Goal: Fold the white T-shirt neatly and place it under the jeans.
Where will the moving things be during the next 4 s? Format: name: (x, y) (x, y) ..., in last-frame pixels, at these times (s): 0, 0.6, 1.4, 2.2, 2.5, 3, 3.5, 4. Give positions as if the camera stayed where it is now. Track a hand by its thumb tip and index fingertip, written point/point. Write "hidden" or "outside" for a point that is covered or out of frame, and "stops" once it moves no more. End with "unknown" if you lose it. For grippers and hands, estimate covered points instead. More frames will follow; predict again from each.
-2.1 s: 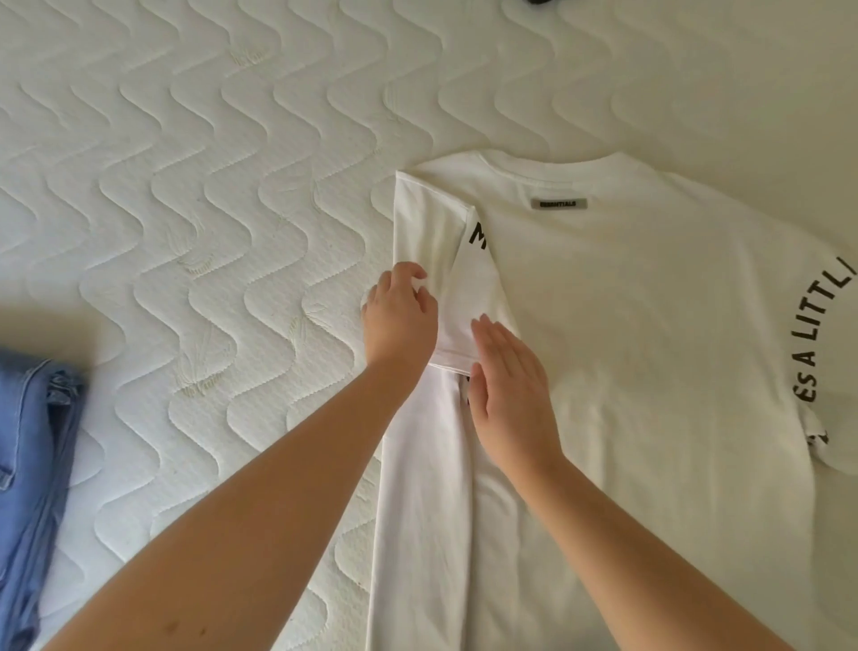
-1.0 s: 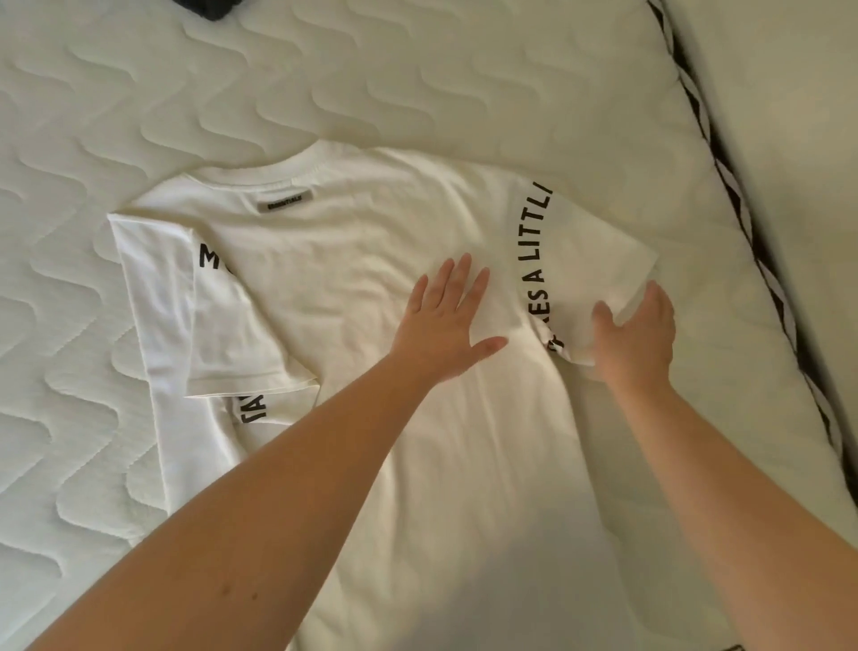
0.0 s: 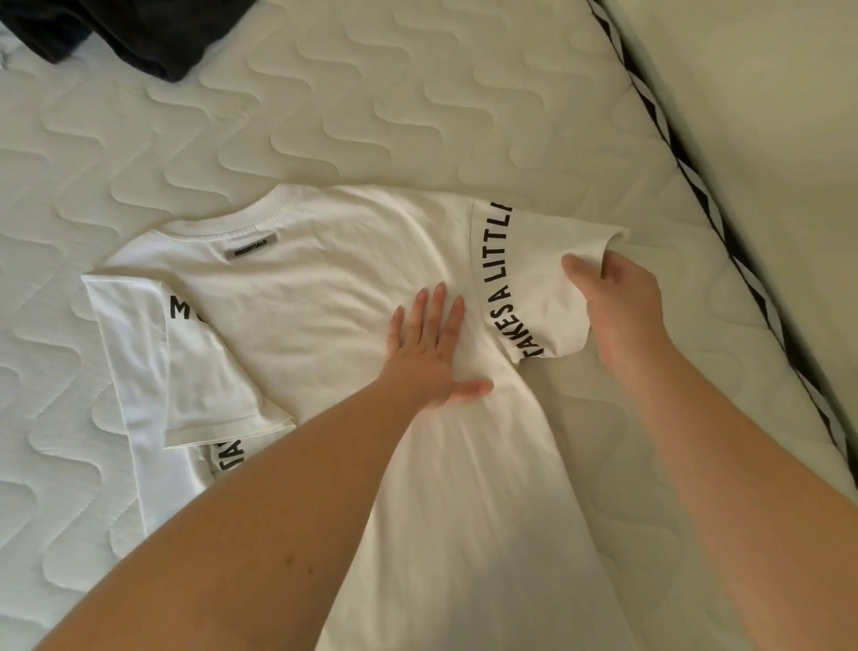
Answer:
white T-shirt with black lettering: (375, 443) (332, 427) (296, 426) (323, 430) (328, 450) (328, 455) (311, 470) (306, 473)
left hand: (490, 383)/(455, 297) (341, 231)/(390, 250) (292, 262)/(294, 269) (369, 209)/(354, 194) (352, 313)/(343, 317) (469, 474)/(456, 475) (463, 535)/(458, 535) (462, 643)/(450, 643)
right hand: (568, 262)/(571, 276) (402, 269)/(398, 247) (318, 337)/(324, 319) (418, 330)/(438, 332) (428, 331)/(438, 331) (503, 575)/(534, 530) (523, 605)/(528, 600) outside

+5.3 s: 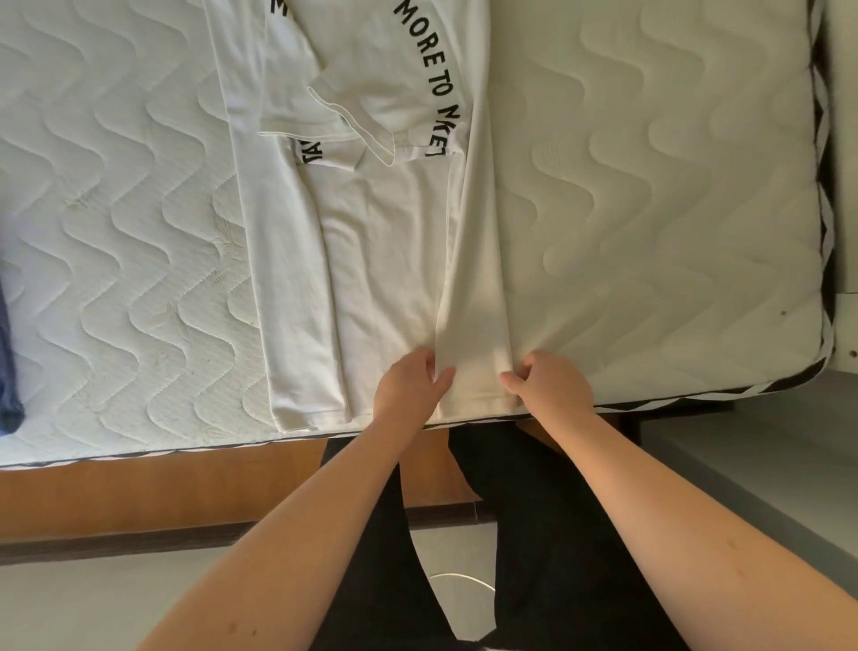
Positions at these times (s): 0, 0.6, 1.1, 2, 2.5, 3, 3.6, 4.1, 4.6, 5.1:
white T-shirt with black lettering: (369, 174) (369, 167) (363, 168) (365, 170) (358, 153) (361, 164) (360, 143) (361, 147) (366, 157) (366, 164)
left hand: (450, 366)/(434, 370) (429, 215)/(426, 220) (441, 166)/(437, 162) (358, 77)/(330, 68) outside (319, 43)/(315, 42) (425, 99)/(446, 79) (386, 141)/(399, 99) (404, 47)/(400, 26) outside
right hand: (502, 370)/(521, 376) (486, 231)/(504, 219) (469, 172)/(492, 164) (416, 156)/(423, 123) (380, 120)/(377, 100) (445, 43)/(473, 12) outside outside outside outside

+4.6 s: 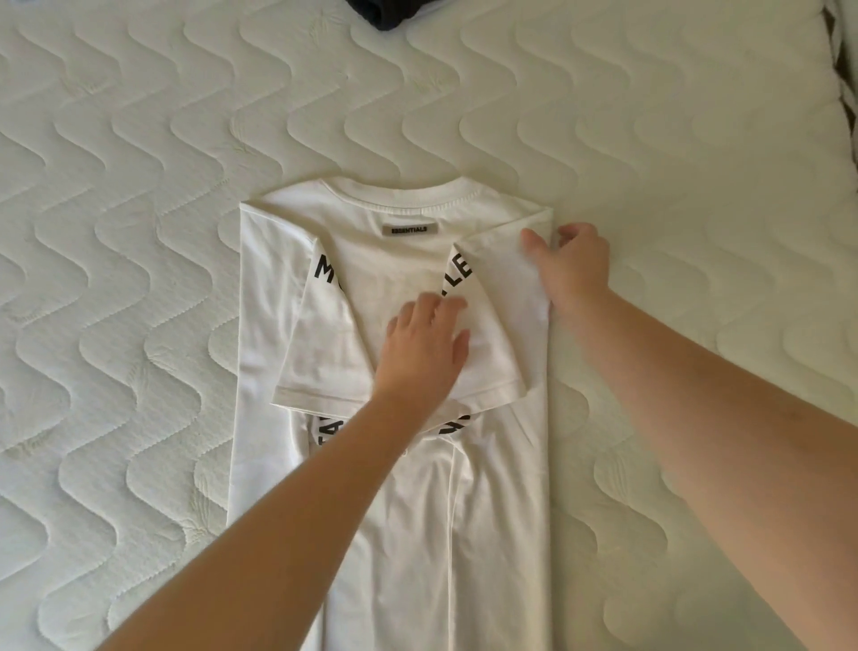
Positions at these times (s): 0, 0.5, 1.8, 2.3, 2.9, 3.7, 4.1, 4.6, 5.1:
white T-shirt with black lettering: (394, 436) (392, 433) (391, 422) (393, 420) (392, 419) (390, 448) (389, 449) (397, 449) (393, 458)
left hand: (459, 335)/(455, 307) (491, 238)/(485, 233) (478, 179)/(487, 184) (550, 209)/(559, 211) (562, 205)/(561, 193) (481, 497)/(451, 478) (482, 579)/(465, 569) outside outside
right hand: (525, 232)/(555, 232) (548, 230)/(547, 231) (556, 217)/(551, 225) (584, 213)/(561, 231) (589, 214)/(574, 237) (546, 376)/(559, 386) (537, 468)/(548, 480) outside outside

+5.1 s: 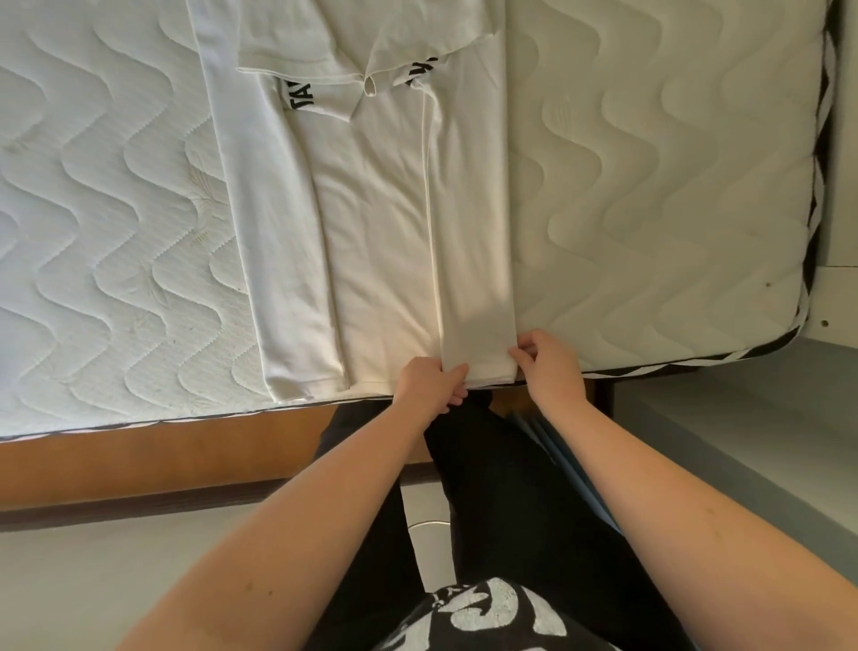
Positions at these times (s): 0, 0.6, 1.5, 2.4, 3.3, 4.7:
white T-shirt with black lettering: (365, 121) (359, 118) (349, 114) (357, 140) (321, 181) (277, 134)
left hand: (464, 364)/(458, 379) (277, 355)/(259, 356) (289, 383)/(272, 375) (281, 402)/(280, 389) (195, 430)/(216, 404) (34, 163)/(106, 186)
right hand: (511, 346)/(513, 344) (337, 355)/(346, 365) (337, 350)/(364, 360) (499, 376)/(498, 363) (587, 377)/(577, 354) (582, 148)/(532, 146)

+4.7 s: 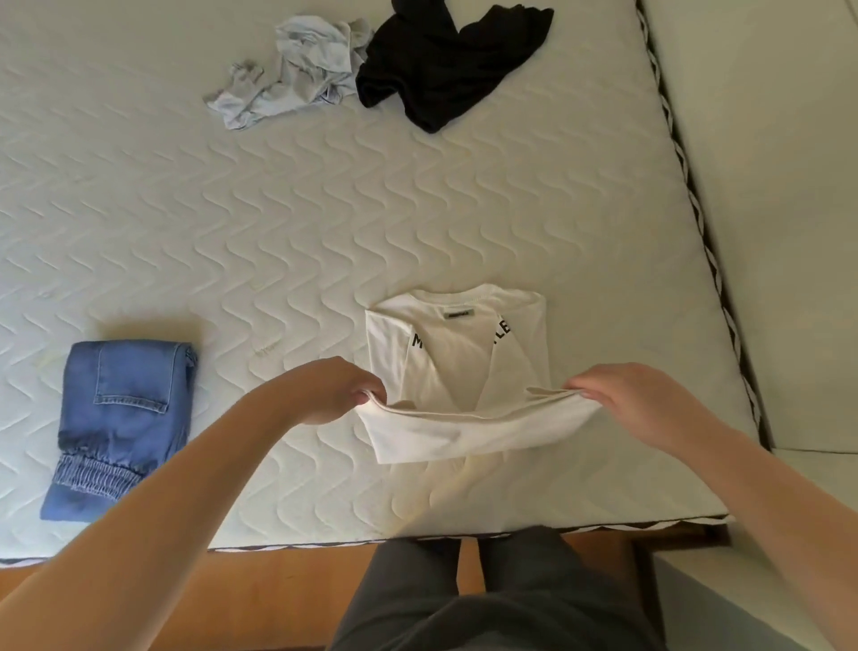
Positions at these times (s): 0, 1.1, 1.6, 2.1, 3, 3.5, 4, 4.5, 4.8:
white T-shirt with black lettering: (463, 383) (462, 373) (461, 370) (459, 317) (447, 310) (446, 309) (446, 307) (446, 307) (450, 328)
left hand: (367, 390)/(384, 398) (388, 304)/(395, 297) (408, 310)/(396, 304) (405, 282)/(396, 280) (397, 405)/(400, 374) (381, 362)/(370, 365) (390, 374)/(386, 377) (420, 365)/(420, 367) (423, 393)/(421, 391)
right hand: (587, 395)/(566, 390) (513, 288)/(511, 288) (499, 304)/(509, 293) (529, 270)/(532, 265) (526, 392)/(510, 363) (518, 345)/(528, 355) (512, 354)/(521, 362) (498, 356)/(498, 358) (504, 378)/(504, 374)

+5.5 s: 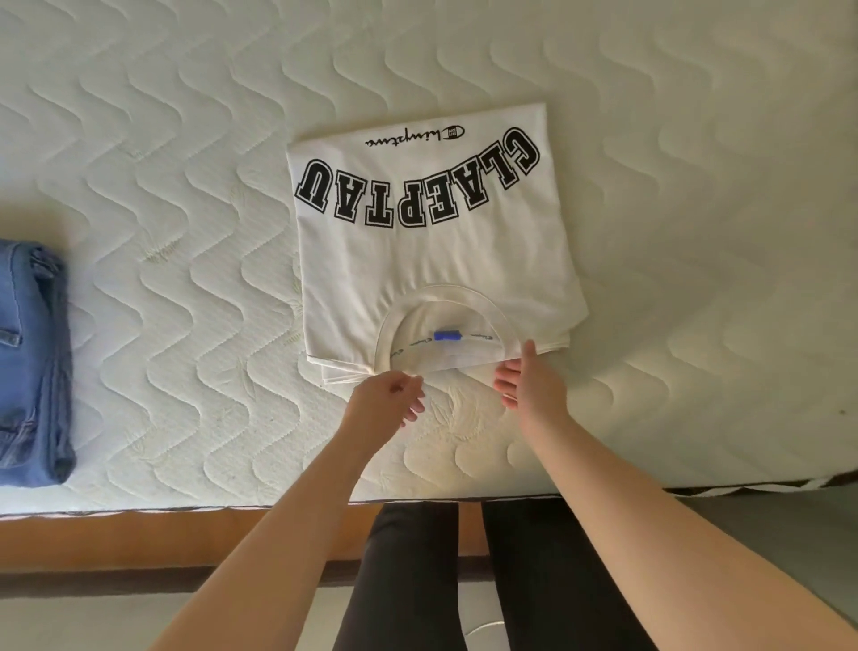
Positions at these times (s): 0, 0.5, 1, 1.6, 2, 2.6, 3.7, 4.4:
white T-shirt with black lettering: (432, 244) (435, 246) (439, 253) (445, 264) (442, 259) (448, 267) (497, 336) (598, 467)
left hand: (418, 378)/(422, 397) (474, 341)/(492, 342) (503, 324)/(533, 362) (513, 307)/(586, 288) (511, 284)/(563, 259) (514, 276)/(526, 257) (541, 266)/(554, 247) (416, 394)/(425, 327)
right hand: (522, 342)/(502, 368) (494, 386)/(481, 384) (434, 397)/(431, 388) (324, 379)/(326, 394) (307, 337)/(312, 342) (413, 373)/(421, 380) (570, 415)/(575, 417) outside/(823, 514)

